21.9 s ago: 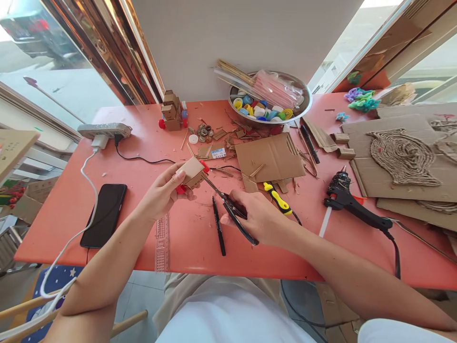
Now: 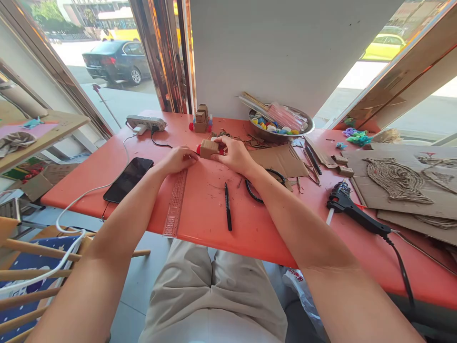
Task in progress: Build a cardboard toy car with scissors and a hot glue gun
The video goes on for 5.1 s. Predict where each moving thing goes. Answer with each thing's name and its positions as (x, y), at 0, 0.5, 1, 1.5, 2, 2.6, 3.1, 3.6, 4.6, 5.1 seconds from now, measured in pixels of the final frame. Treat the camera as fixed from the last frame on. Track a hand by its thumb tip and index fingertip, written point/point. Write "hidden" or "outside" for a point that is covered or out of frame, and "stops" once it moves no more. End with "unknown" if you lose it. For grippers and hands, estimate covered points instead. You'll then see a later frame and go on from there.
small cardboard toy car with red wheels: (209, 150) (204, 159) (203, 161) (202, 161) (202, 161) (197, 153) (198, 154) (200, 158) stops
left hand: (194, 161)/(195, 159) (199, 162)/(199, 150) (195, 170)/(195, 156) (193, 170)/(192, 159) (195, 171)/(193, 155) (198, 156)/(198, 156) (198, 152)/(198, 155) (201, 165)/(200, 153) (192, 168)/(187, 162) (198, 169)/(196, 157)
right hand: (208, 157)/(205, 145) (203, 167)/(199, 156) (214, 167)/(205, 154) (212, 166)/(205, 156) (212, 167)/(203, 155) (210, 158)/(207, 144) (202, 161)/(202, 151) (209, 162)/(206, 159) (212, 165)/(204, 161) (237, 150)/(240, 139)

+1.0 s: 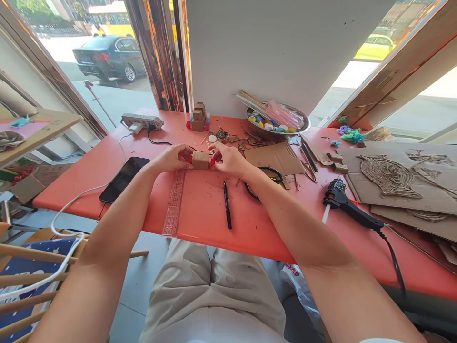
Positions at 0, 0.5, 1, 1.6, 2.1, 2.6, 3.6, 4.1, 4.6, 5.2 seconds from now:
small cardboard toy car with red wheels: (201, 160) (200, 160) (200, 160) (196, 152) (198, 154) (199, 158) stops
notched brown cardboard sheet: (273, 159) (273, 159) (273, 159) (273, 159) (273, 159) (273, 159) (273, 159) (273, 159) (283, 149) (276, 100)
left hand: (193, 169)/(193, 155) (191, 169)/(189, 158) (192, 170)/(190, 154) (196, 155)/(196, 155) (196, 151)/(196, 154) (199, 164)/(198, 152) (190, 167)/(184, 161) (196, 168)/(194, 156) (195, 167)/(192, 157) (197, 142)/(193, 136)
right hand: (212, 166)/(203, 153) (210, 165)/(202, 154) (210, 166)/(201, 154) (208, 156)/(205, 143) (200, 160)/(200, 150) (207, 161)/(203, 157) (210, 164)/(202, 160) (235, 149)/(238, 138) (278, 122)/(293, 119) (289, 71)/(293, 79)

